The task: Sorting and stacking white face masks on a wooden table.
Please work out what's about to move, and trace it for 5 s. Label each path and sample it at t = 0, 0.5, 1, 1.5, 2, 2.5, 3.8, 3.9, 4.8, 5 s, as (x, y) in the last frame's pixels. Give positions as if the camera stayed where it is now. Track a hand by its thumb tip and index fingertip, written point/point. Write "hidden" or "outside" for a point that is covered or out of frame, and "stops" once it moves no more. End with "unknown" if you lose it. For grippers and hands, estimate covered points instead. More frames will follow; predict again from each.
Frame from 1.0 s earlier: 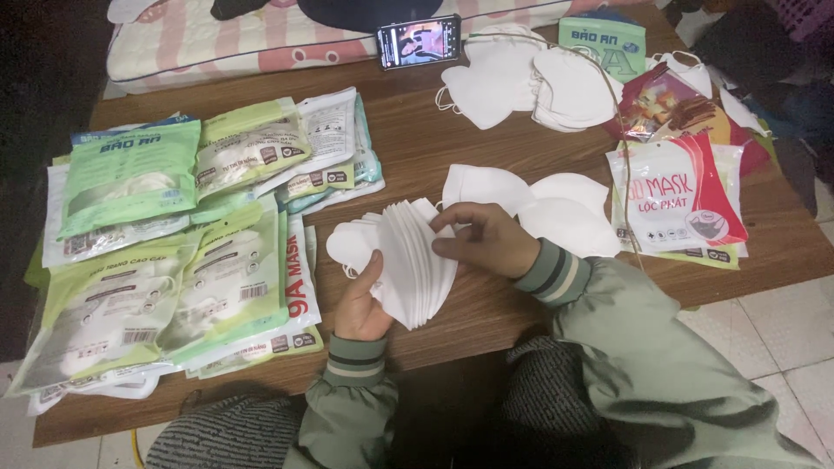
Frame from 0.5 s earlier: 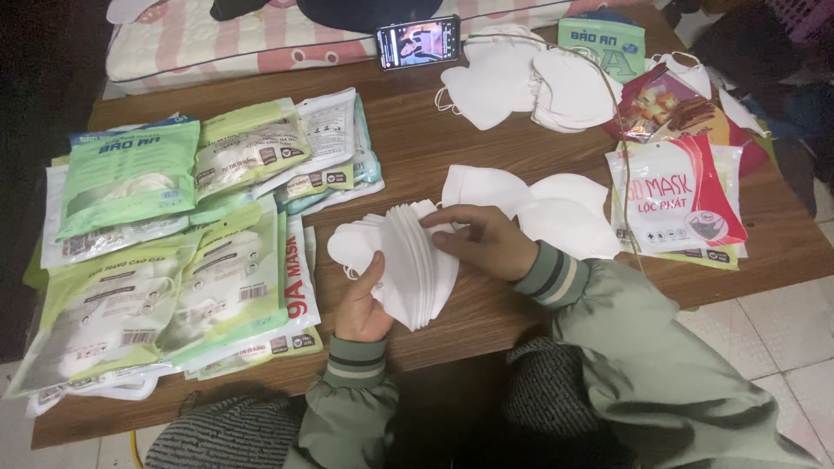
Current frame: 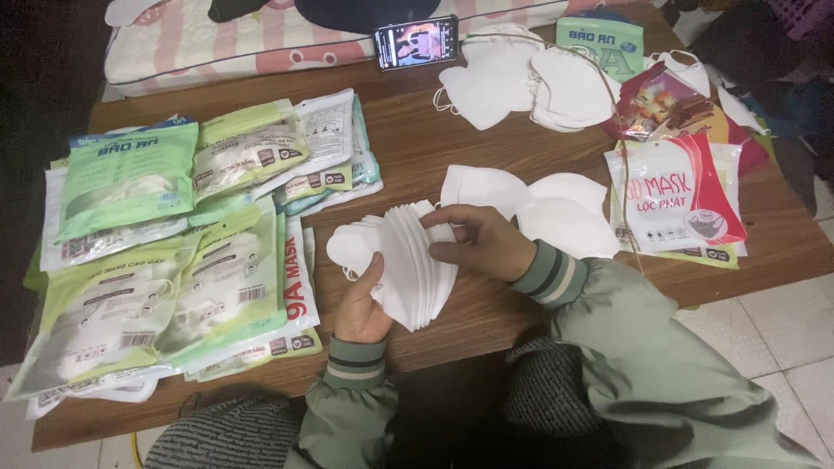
left hand: (380, 249)/(397, 238) (383, 248)/(397, 236) (380, 250)/(396, 238) (383, 248)/(397, 235) (382, 250)/(394, 236) (383, 249)/(395, 232) (389, 254)/(374, 231) (399, 268)/(373, 249) (409, 289)/(400, 253) (400, 278)/(397, 254)
right hand: (439, 250)/(427, 224) (436, 246)/(424, 226) (433, 242)/(419, 205) (432, 253)/(421, 223) (435, 243)/(415, 223) (429, 247)/(417, 224) (437, 235)/(426, 193) (427, 264)/(420, 204) (429, 262)/(419, 232) (430, 254)/(423, 235)

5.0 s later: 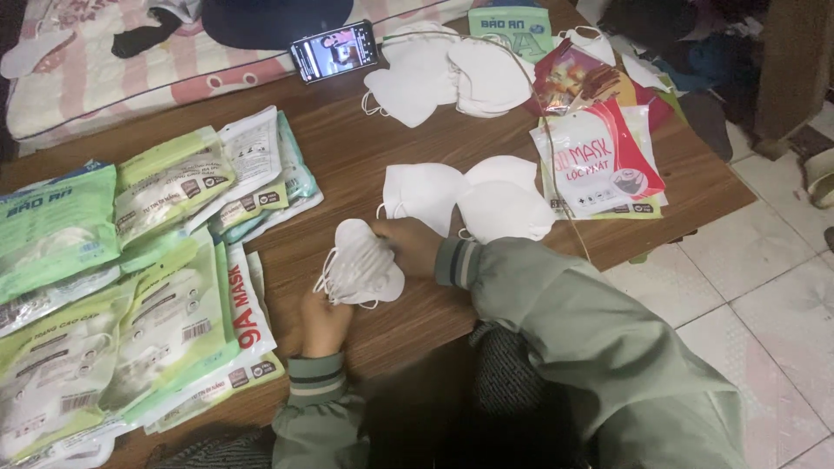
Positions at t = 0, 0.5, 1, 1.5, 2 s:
stack of white face masks: (361, 264) (367, 262) (283, 243) (259, 252) (248, 260)
red and white mask bag: (597, 158) (597, 158) (583, 135) (589, 145) (602, 134)
left hand: (356, 288)/(349, 264) (356, 296)/(362, 279) (328, 275)/(312, 247) (311, 276)/(293, 247) (305, 282)/(305, 262)
right hand: (381, 259)/(370, 242) (383, 258)/(381, 234) (596, 137)/(620, 124) (594, 173)/(645, 149) (648, 118)/(679, 101)

